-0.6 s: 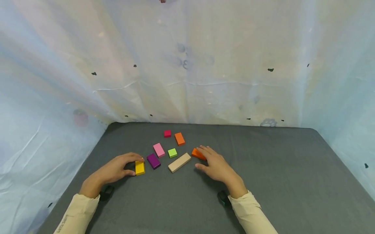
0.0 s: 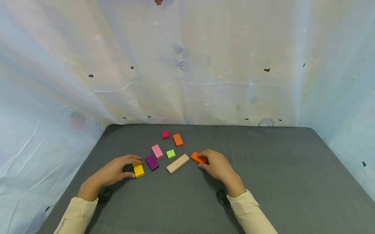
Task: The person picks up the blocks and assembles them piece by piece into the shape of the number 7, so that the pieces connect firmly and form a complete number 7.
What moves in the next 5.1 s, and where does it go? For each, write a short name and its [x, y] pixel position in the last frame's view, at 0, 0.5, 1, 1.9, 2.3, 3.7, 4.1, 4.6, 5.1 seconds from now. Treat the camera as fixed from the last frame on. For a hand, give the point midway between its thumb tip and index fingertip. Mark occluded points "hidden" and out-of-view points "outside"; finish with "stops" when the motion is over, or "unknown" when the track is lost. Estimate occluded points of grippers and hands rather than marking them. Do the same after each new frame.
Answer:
yellow rectangular block: [138, 170] [138, 169] [138, 170] [137, 171] [138, 172] [151, 178] [153, 179] [157, 180] [170, 180]
orange rectangular block: [199, 158] [199, 158] [199, 159] [200, 160] [201, 160] [215, 161] [221, 162] [229, 163] [235, 163]
left hand: [136, 171] [135, 169] [136, 170] [135, 173] [136, 174] [148, 183] [150, 184] [154, 186] [167, 185]
right hand: [196, 162] [197, 161] [198, 161] [197, 162] [198, 162] [212, 163] [219, 164] [227, 165] [233, 165]

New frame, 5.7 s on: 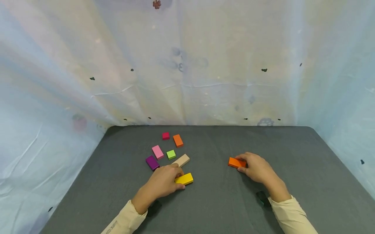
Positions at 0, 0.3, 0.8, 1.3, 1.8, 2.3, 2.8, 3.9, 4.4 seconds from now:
yellow rectangular block: [185, 179] [187, 181] [188, 180] [188, 182] [190, 184] [190, 184] [194, 186] stops
orange rectangular block: [237, 163] [238, 163] [238, 163] [238, 164] [238, 164] [238, 163] [237, 163] [221, 161] [213, 163]
left hand: [182, 184] [184, 185] [187, 183] [185, 182] [189, 183] [189, 186] [192, 188] stops
right hand: [235, 166] [236, 165] [236, 166] [236, 166] [235, 166] [235, 166] [234, 165] [218, 163] [211, 165]

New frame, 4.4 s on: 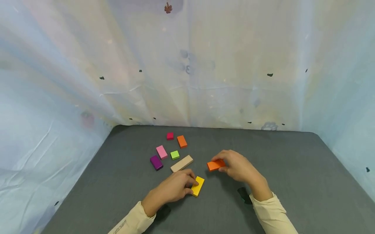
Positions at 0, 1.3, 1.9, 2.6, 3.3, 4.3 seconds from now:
orange rectangular block: [216, 164] [211, 167] [208, 170] stops
right hand: [214, 167] [209, 169] [206, 171] stops

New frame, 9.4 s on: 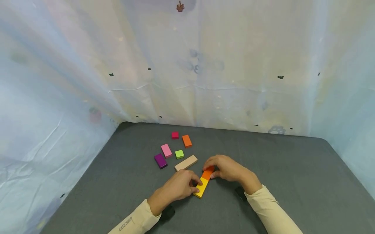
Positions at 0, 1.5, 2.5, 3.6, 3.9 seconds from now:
right hand: [204, 175] [203, 173] [196, 154] [187, 142] [184, 145]

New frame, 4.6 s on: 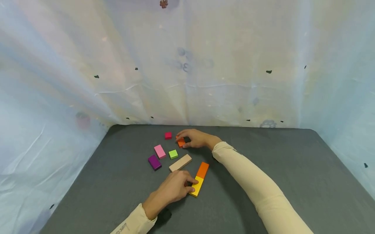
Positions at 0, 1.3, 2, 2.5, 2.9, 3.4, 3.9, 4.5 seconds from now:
orange rectangular block: [181, 141] [185, 143] [194, 145] [199, 149] [204, 150] [207, 152] [213, 153] [212, 155]
right hand: [177, 145] [180, 145] [189, 147] [194, 151] [198, 152] [201, 155] [208, 155] [206, 159]

